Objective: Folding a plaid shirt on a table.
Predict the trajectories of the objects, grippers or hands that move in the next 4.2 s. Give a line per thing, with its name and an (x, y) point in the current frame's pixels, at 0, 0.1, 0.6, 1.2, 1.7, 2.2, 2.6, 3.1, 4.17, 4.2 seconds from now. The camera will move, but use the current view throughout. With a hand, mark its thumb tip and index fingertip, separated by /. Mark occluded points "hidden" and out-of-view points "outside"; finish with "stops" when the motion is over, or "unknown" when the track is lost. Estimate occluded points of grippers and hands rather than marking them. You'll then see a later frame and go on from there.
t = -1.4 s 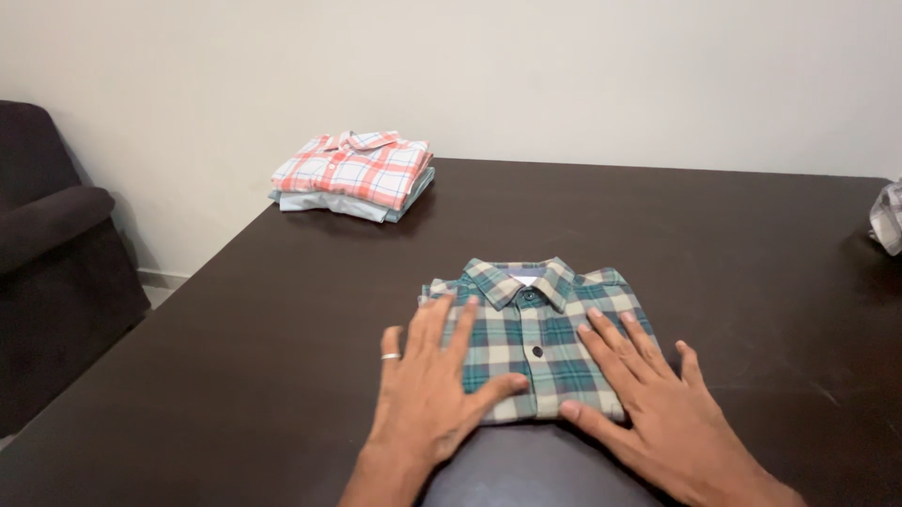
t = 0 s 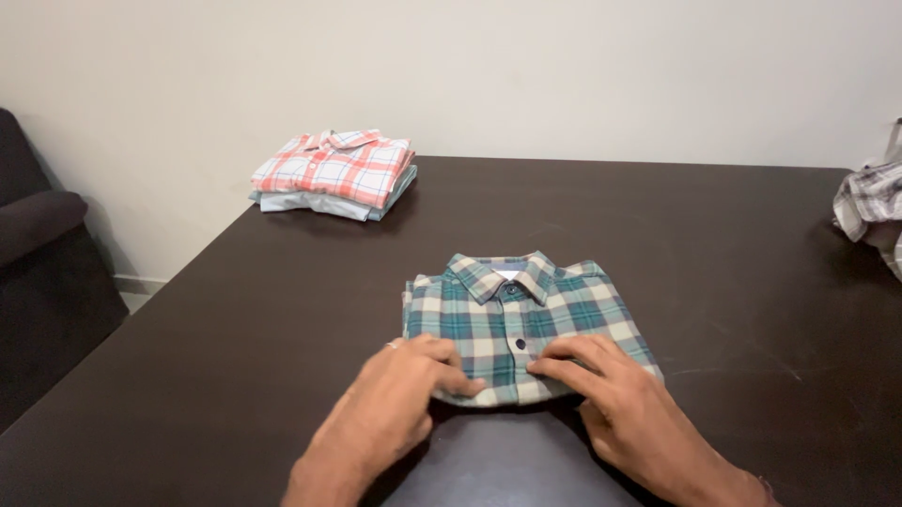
left hand: (420, 406)/(472, 387) (404, 398)/(446, 381) (440, 343)/(401, 325) (422, 326)/(423, 319) (442, 316)/(434, 275) (410, 306)/(386, 258) (521, 366)/(495, 307) (509, 404)/(468, 308) (428, 355)/(427, 335) (436, 357)/(430, 327)
right hand: (590, 409)/(536, 368) (592, 410)/(540, 371) (597, 300)/(635, 304) (589, 302)/(582, 299) (607, 298)/(594, 279) (627, 284)/(644, 259) (530, 348)/(517, 308) (517, 396)/(518, 312) (572, 343)/(580, 340) (577, 341)/(584, 329)

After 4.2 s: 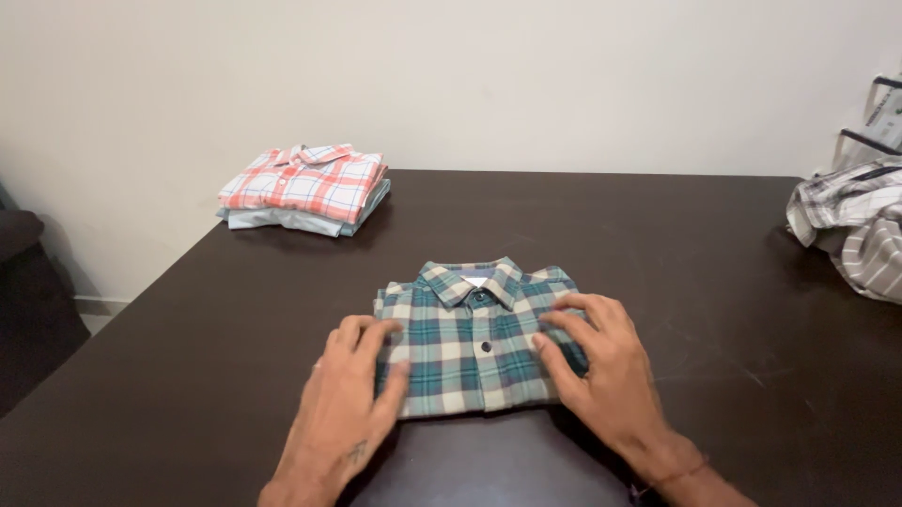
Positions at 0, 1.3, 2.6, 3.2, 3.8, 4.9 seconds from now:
green and cream plaid shirt: (485, 339) (487, 343) (494, 338) (492, 338) (491, 336) (503, 318)
left hand: (399, 368)/(394, 337) (399, 275)/(385, 293) (390, 268)/(388, 268) (421, 303)/(379, 284) (410, 294)/(392, 282) (426, 293)/(427, 285)
right hand: (540, 345)/(547, 333) (563, 269)/(571, 273) (573, 263)/(578, 262) (558, 288)/(584, 262) (551, 310)/(590, 299) (577, 271)/(559, 275)

